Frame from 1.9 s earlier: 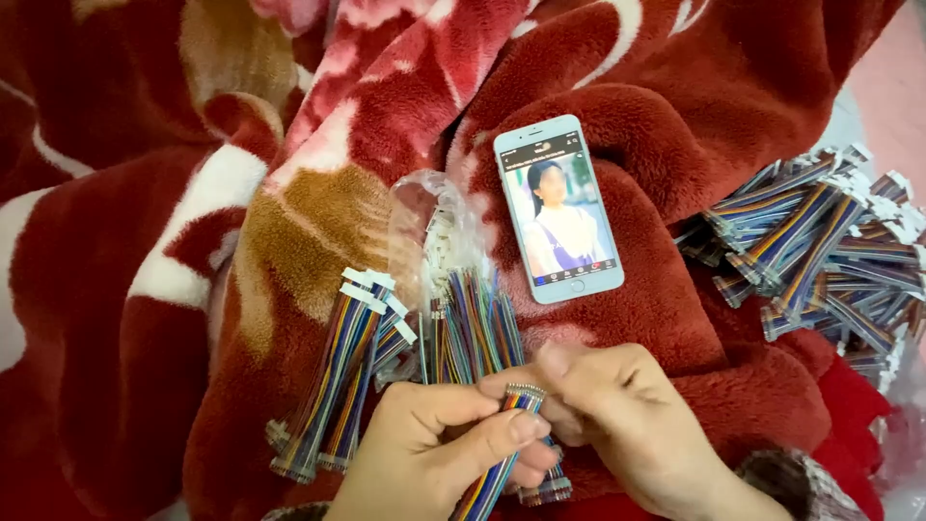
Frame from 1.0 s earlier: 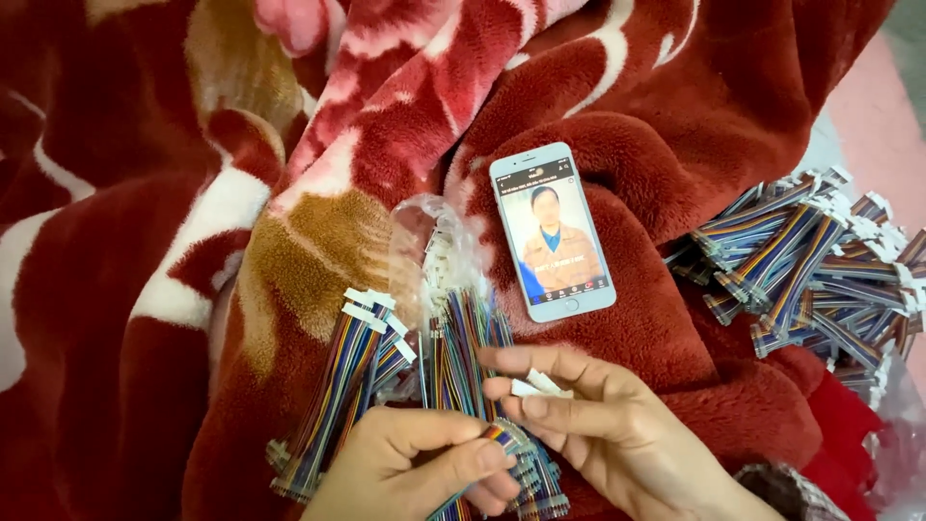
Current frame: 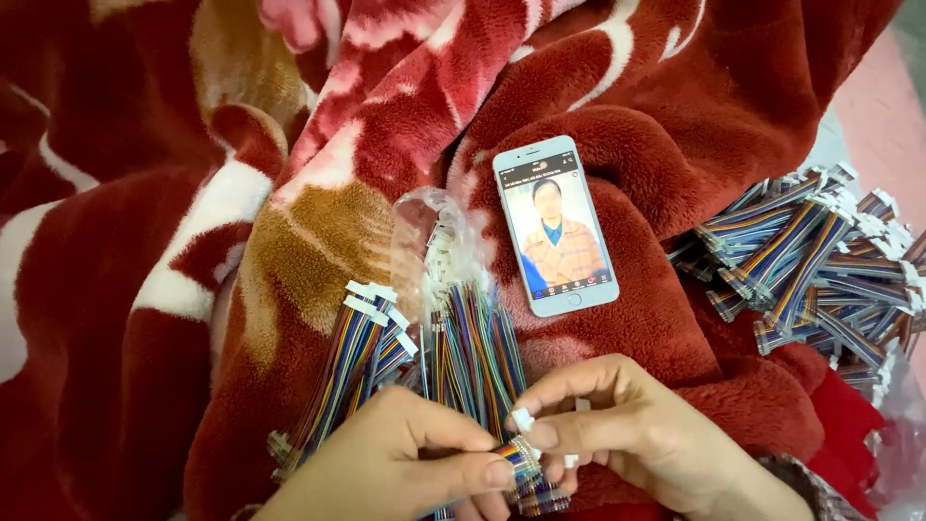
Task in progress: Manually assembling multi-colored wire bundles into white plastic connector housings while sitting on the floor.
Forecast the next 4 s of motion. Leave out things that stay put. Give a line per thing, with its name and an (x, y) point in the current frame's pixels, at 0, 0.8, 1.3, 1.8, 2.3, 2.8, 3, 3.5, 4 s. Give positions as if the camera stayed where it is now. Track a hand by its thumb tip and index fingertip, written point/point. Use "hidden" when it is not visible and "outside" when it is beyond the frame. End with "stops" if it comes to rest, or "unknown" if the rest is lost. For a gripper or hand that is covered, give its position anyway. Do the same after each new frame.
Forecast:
multi-colored wire bundle: (485, 475) (436, 481) (432, 482) (429, 478) (459, 449) (465, 439) (468, 443) (470, 446) (469, 459)
white plastic connector housing: (582, 407) (579, 407) (580, 408) (583, 412) (585, 407) (582, 406) (583, 408) (586, 410) (569, 422)
left hand: (495, 479)/(495, 511) (490, 463)/(483, 495) (486, 466)/(476, 491) (486, 458)/(477, 481) (489, 449)/(481, 480) (490, 442)/(487, 476) (490, 452)/(493, 479) (473, 448)/(483, 476) (482, 450)/(468, 489)
right hand: (546, 439)/(522, 420) (546, 442)/(514, 423) (532, 441)/(511, 429) (529, 444)/(509, 436) (528, 438)/(515, 432) (525, 432)/(515, 426) (529, 435)/(519, 430) (526, 433)/(519, 432) (513, 445)/(512, 443)

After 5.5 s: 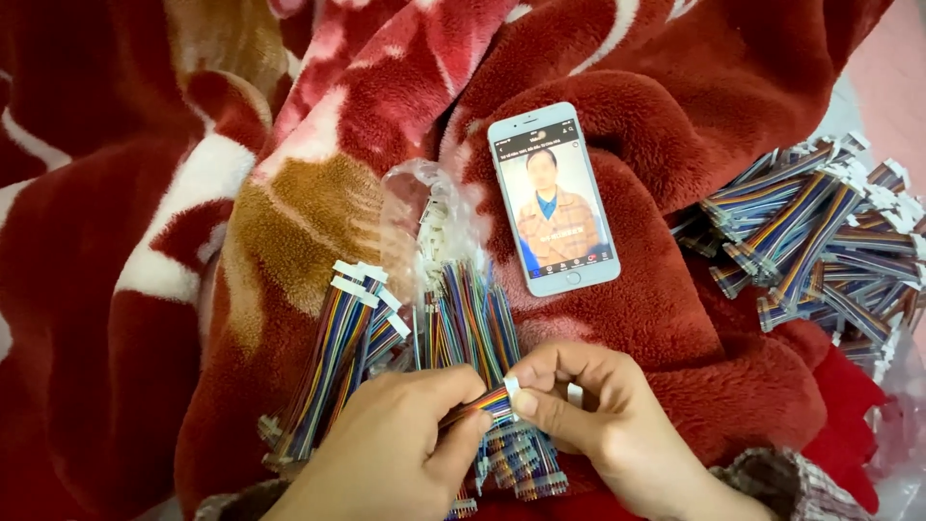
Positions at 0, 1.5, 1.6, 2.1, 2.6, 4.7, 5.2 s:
multi-colored wire bundle: (460, 415) (463, 414) (463, 416) (466, 428) (467, 434) (331, 370) (331, 370)
multi-colored wire bundle: hidden hidden hidden hidden hidden (456, 370) (478, 333)
white plastic connector housing: (512, 392) (511, 390) (511, 393) (512, 402) (512, 406) (369, 289) (369, 289)
white plastic connector housing: (574, 394) (574, 387) (574, 388) (575, 391) (574, 394) hidden (562, 421)
left hand: (474, 429)/(468, 429) (476, 420)/(469, 431) (473, 421)/(467, 430) (468, 431)/(458, 436) (472, 440)/(459, 447) (462, 423)/(495, 418) (499, 423)/(529, 375)

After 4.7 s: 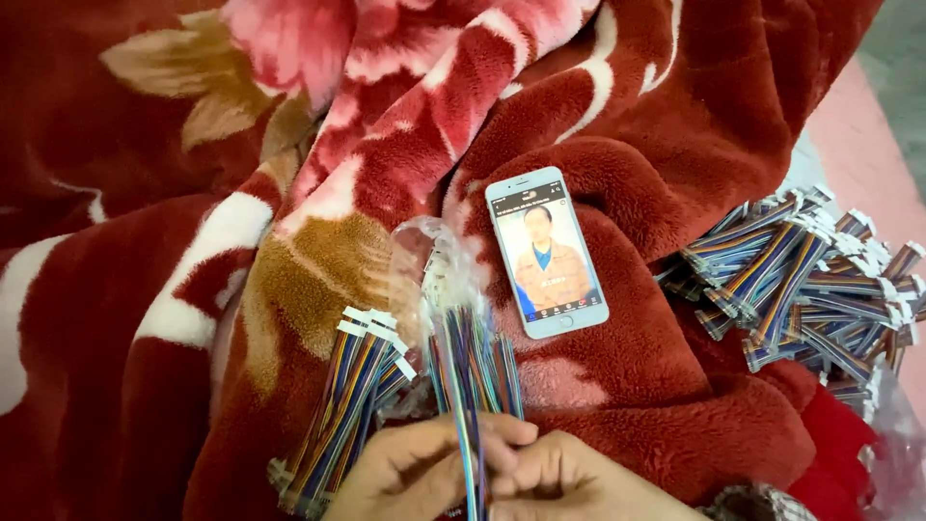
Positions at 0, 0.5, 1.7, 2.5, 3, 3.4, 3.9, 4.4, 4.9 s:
multi-colored wire bundle: (466, 412) (486, 376) (439, 440) (494, 496) (493, 497) (493, 501) (473, 474) (455, 485) (485, 482)
white plastic connector housing: hidden hidden hidden hidden hidden hidden hidden (532, 402) (512, 446)
white plastic connector housing: hidden (565, 466) hidden hidden hidden (580, 426) (577, 452) (548, 374) (540, 432)
left hand: (471, 466)/(502, 461) (505, 466)/(535, 420) (427, 381)/(460, 382) (522, 468)/(536, 480) (521, 464)/(534, 481) (522, 462)/(535, 481) (499, 436)/(514, 425) (483, 456)/(499, 471) (492, 487)/(500, 510)

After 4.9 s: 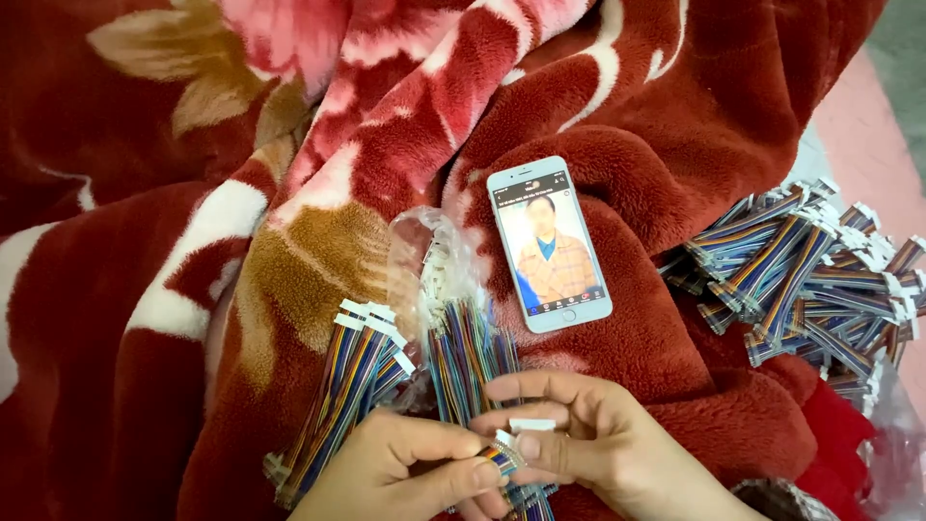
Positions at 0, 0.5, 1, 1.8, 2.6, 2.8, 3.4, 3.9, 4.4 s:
multi-colored wire bundle: (477, 475) (485, 479) (485, 491) (440, 500) (432, 506) (432, 506) (432, 506) (437, 509) (470, 471)
white plastic connector housing: (505, 439) (503, 439) (527, 439) (520, 446) (517, 448) (517, 453) (515, 452) (511, 460) (512, 448)
white plastic connector housing: (532, 424) hidden hidden hidden (568, 431) (566, 433) (567, 437) (565, 444) (568, 436)
left hand: (485, 479)/(493, 502) (491, 484)/(497, 508) (493, 494)/outside (489, 484)/(484, 511) (485, 490)/(484, 514) (486, 492)/(485, 516) (483, 492)/(477, 520) (485, 501)/outside (487, 485)/(481, 508)
right hand: (525, 449)/(493, 395) (519, 462)/(488, 449) (548, 455)/(517, 442) (535, 454)/(509, 442) (536, 458)/(510, 447) (534, 464)/(509, 453) (530, 463)/(504, 453) (524, 469)/(501, 464) (521, 457)/(507, 452)

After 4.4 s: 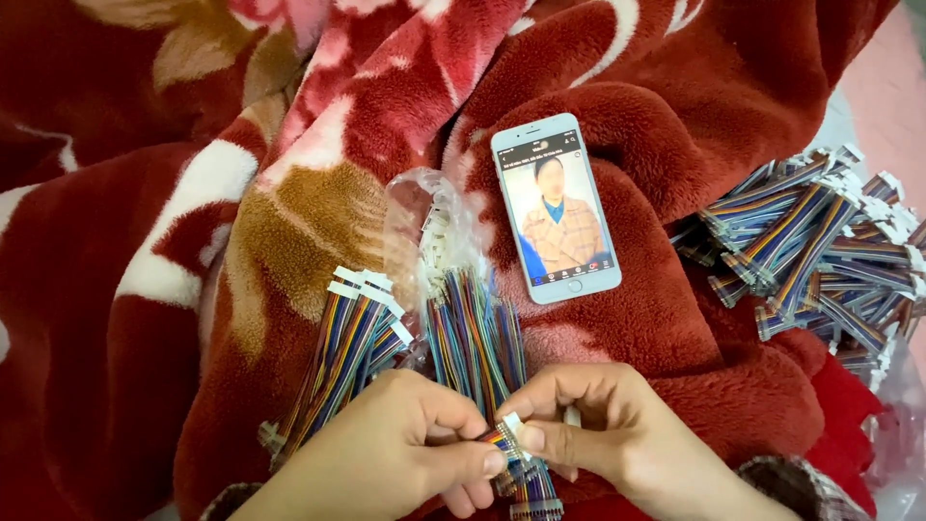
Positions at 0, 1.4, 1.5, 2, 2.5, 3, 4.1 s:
multi-colored wire bundle: (470, 452) (439, 450) (437, 453) (431, 466) (435, 469) (449, 461) (441, 434)
left hand: (488, 467)/(482, 490) (474, 416)/(470, 440) (467, 413)/(462, 435) (476, 428)/(469, 439) (476, 426)/(462, 444) (484, 425)/(473, 430) (474, 413)/(470, 420)

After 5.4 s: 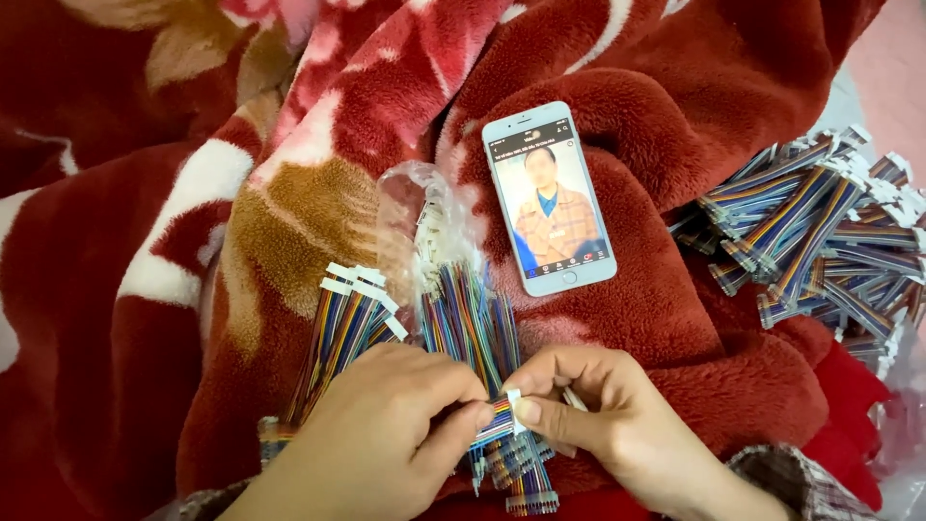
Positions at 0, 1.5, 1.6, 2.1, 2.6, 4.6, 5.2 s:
multi-colored wire bundle: (427, 431) (412, 421) (411, 420) (396, 408) (389, 405) hidden hidden
white plastic connector housing: (515, 408) (503, 397) (504, 396) (516, 389) (518, 386) hidden hidden
left hand: (482, 423)/(468, 423) (483, 429)/(462, 439) (485, 429)/(460, 438) (476, 427)/(483, 402) (484, 417)/(494, 387) (537, 477)/(530, 476) (412, 428)/(406, 457)
right hand: (522, 415)/(512, 410) (511, 407)/(501, 397) (514, 406)/(501, 398) (527, 388)/(511, 379) (530, 384)/(514, 376) unknown

